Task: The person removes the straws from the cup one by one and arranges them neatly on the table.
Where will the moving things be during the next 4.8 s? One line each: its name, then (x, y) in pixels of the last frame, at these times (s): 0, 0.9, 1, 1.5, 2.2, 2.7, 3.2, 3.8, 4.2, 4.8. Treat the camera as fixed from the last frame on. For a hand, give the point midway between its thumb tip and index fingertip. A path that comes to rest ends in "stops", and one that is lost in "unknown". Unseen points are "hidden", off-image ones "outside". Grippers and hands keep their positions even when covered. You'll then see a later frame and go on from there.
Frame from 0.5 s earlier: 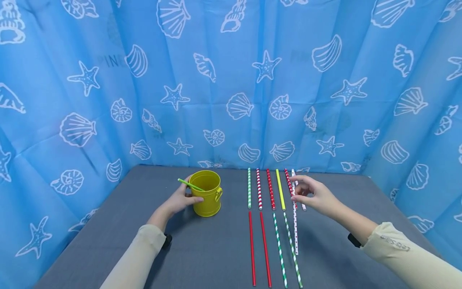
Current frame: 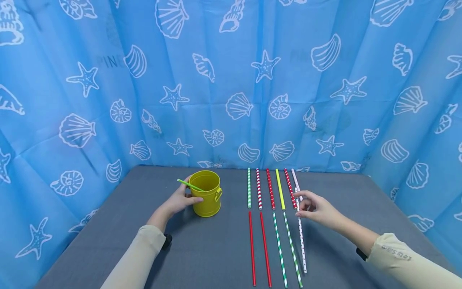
white straw with small dark pattern: (301, 234) (306, 249) (307, 250) (310, 251) (309, 250) (303, 226) stops
right hand: (299, 205) (298, 226) (298, 227) (302, 232) (302, 232) (303, 225) (286, 206) (247, 192) (225, 184) (198, 186)

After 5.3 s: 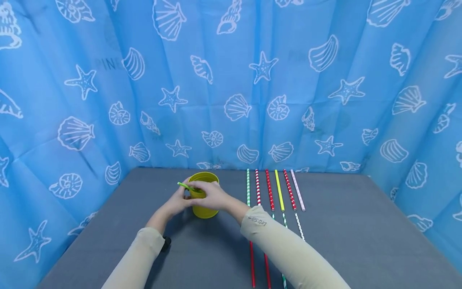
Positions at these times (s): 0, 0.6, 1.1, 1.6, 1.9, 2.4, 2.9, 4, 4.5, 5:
solid lime green straw: (187, 187) (197, 189) (207, 180) (224, 170) (238, 165) (272, 181) (292, 197) (312, 229) (317, 244) (319, 252)
right hand: (192, 192) (200, 193) (208, 184) (224, 164) (241, 154) (273, 156) (291, 170) (306, 202) (307, 216) (305, 224)

